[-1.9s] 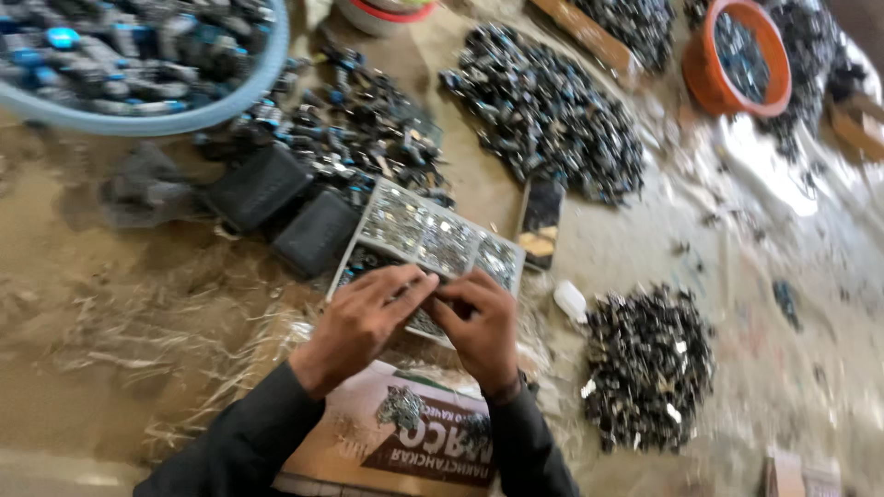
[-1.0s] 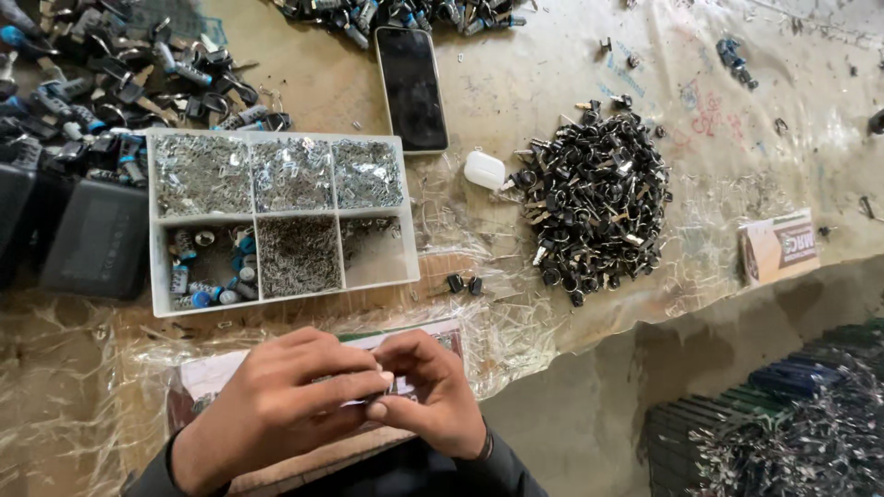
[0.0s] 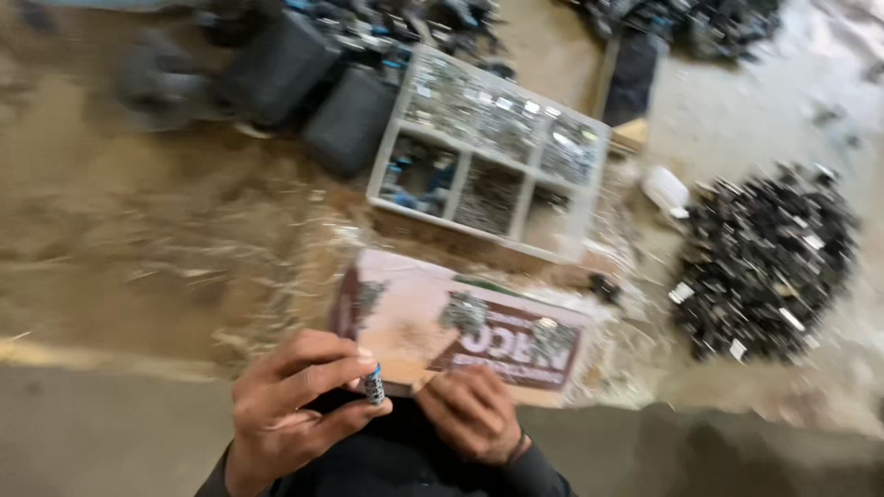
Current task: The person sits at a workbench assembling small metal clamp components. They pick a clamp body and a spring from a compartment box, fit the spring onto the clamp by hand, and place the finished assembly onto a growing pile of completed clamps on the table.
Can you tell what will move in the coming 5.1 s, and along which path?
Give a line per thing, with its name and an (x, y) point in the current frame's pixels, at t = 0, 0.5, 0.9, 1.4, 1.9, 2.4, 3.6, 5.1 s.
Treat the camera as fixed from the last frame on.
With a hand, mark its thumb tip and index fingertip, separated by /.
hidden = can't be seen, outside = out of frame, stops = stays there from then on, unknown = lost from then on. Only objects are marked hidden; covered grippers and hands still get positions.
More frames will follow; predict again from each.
grey lock cylinder with blue cap: (374, 384) (449, 397) (461, 385) (462, 389) (470, 396) (467, 398) (439, 375) (470, 410)
left hand: (383, 403)/(364, 362) (443, 420)/(450, 372) (460, 409)/(463, 360) (459, 411)/(464, 367) (462, 416)/(470, 372) (460, 416)/(470, 376) (432, 396)/(436, 355) (466, 429)/(474, 387)
right hand: (418, 411)/(411, 383) (443, 426)/(447, 421) (446, 414)/(445, 405) (501, 381)/(509, 377) (484, 397)/(506, 389) (473, 396)/(485, 389) (446, 397)/(480, 343) (482, 411)/(489, 403)

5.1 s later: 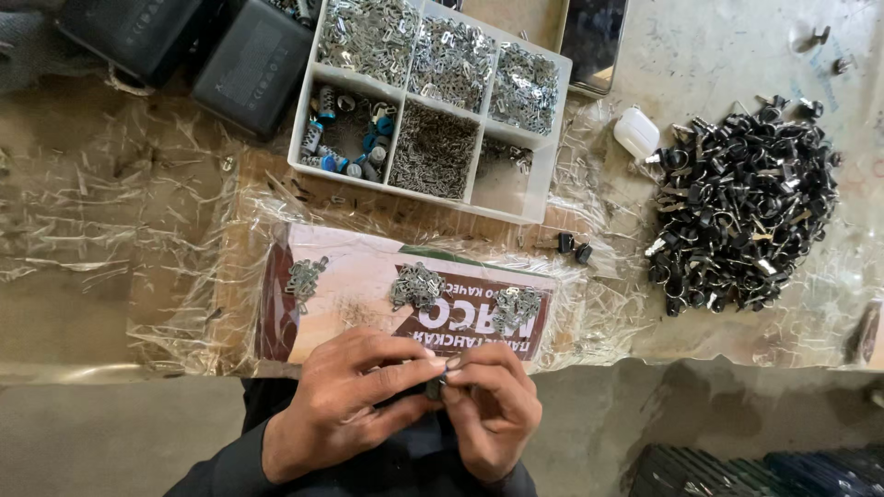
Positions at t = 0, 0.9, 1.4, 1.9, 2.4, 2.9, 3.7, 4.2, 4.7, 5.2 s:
grey lock cylinder with blue cap: (435, 387) (312, 360) (403, 362) (408, 361) (353, 336) (385, 353) (430, 375) (430, 377) (430, 377) (434, 399)
left hand: (430, 407)/(434, 366) (319, 383)/(303, 338) (399, 382)/(398, 341) (407, 383)/(403, 338) (353, 357)/(342, 311) (386, 373)/(378, 328) (422, 394)/(425, 352) (425, 395)/(431, 356) (418, 388)/(435, 357) (431, 420)/(435, 381)
right hand: (450, 385)/(457, 376) (359, 381)/(375, 342) (439, 354)/(451, 351) (441, 353)/(448, 352) (418, 370)/(447, 332) (418, 383)/(458, 318) (442, 378)/(456, 378) (438, 378)/(445, 372) (438, 378)/(443, 373) (471, 368)/(492, 352)

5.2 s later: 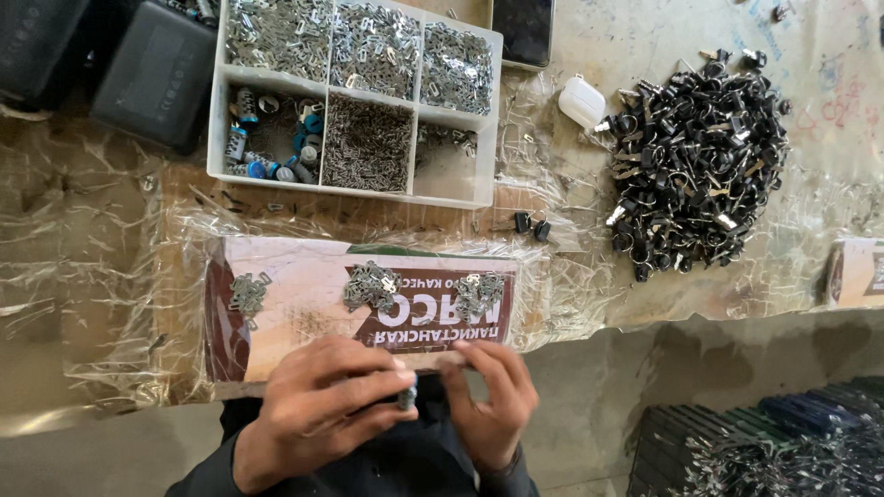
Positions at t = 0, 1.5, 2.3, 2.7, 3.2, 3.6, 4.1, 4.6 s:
grey lock cylinder with blue cap: (406, 396) (439, 350) (381, 365) (414, 382) stops
left hand: (407, 417)/(403, 378) (421, 368)/(432, 337) (385, 384)/(373, 343) (416, 404)/(411, 361) (411, 400)/(407, 360) (404, 398)/(411, 364) (412, 406)/(409, 367) (414, 405)/(410, 365)
right hand: (449, 360)/(467, 341) (461, 350)/(459, 345) (433, 367)/(474, 317) (442, 382)/(451, 379) (436, 389)/(443, 382) (428, 389)/(436, 381) (453, 351)/(477, 324) (441, 362)/(474, 326)

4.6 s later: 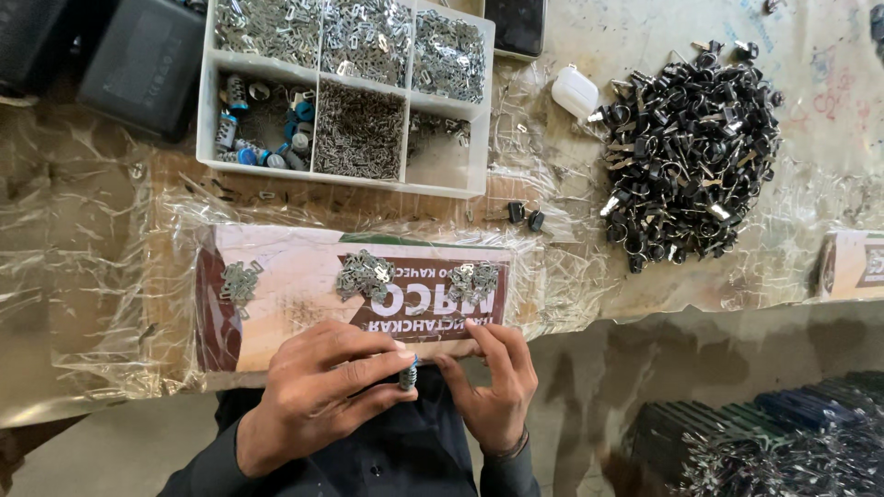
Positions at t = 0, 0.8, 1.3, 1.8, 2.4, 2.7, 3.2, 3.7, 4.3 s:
grey lock cylinder with blue cap: (409, 373) (416, 372) (412, 370) (420, 368) (390, 327) (400, 326) (415, 326) (393, 328) hidden
pair of black-headed keys: (525, 215) (525, 215) (525, 215) (525, 215) (535, 216) (510, 296) (447, 322) (408, 329) hidden
left hand: (409, 396)/(405, 355) (409, 394)/(409, 355) (405, 387)/(408, 348) (409, 387)/(419, 351) (394, 336)/(398, 312) (400, 327)/(410, 307) (391, 338)/(399, 314) (386, 343)/(379, 315) (384, 388)/(374, 369)
right hand: (436, 355)/(469, 318) (433, 385)/(435, 375) (429, 371)/(430, 365) (423, 371)/(431, 344) (533, 223)/(541, 205) (531, 288)/(538, 265) (449, 315)/(456, 301) (417, 323)/(415, 306) (531, 248)/(566, 151)

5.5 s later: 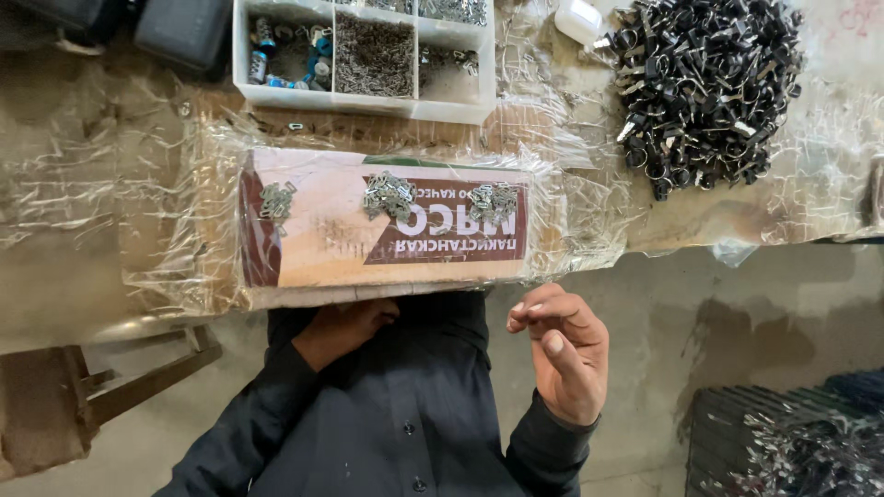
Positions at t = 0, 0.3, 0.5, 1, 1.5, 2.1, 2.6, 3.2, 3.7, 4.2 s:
left hand: (413, 314)/(416, 303) (404, 322)/(405, 312) (398, 339)/(411, 319) (410, 284)/(427, 246) (375, 291)/(382, 260) (384, 292)/(394, 267) (442, 277)/(455, 241) (452, 231)/(452, 207) (334, 107)/(330, 96) (388, 172)/(387, 133)
right hand: (553, 339)/(536, 313) (536, 329)/(520, 304) (521, 321)/(508, 294) (462, 279)/(476, 252) (430, 301)/(437, 269) (465, 294)/(486, 266) (474, 297)/(488, 272) (507, 296)/(510, 275) (448, 271)/(438, 264) (409, 147)/(397, 128)

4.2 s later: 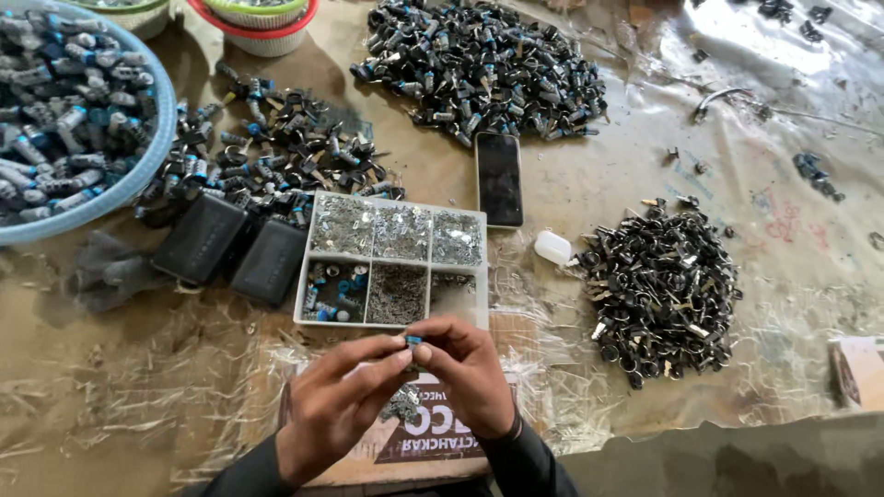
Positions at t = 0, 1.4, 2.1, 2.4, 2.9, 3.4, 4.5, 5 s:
grey lock cylinder with blue cap: (412, 345) (399, 289) (398, 294) (400, 300) (405, 298) stops
left hand: (402, 379)/(404, 354) (398, 309)/(398, 275) (397, 309)/(399, 277) (402, 309)/(405, 280) (397, 311)/(406, 281) (395, 306)/(397, 275) (405, 307)/(393, 279) (397, 305)/(393, 275)
right hand: (419, 347)/(410, 330) (414, 285)/(413, 275) (421, 297)/(419, 293) (421, 305)/(419, 297) (424, 299)/(423, 296) (420, 288)/(425, 278) (410, 284)/(414, 289) (412, 289)/(413, 281)

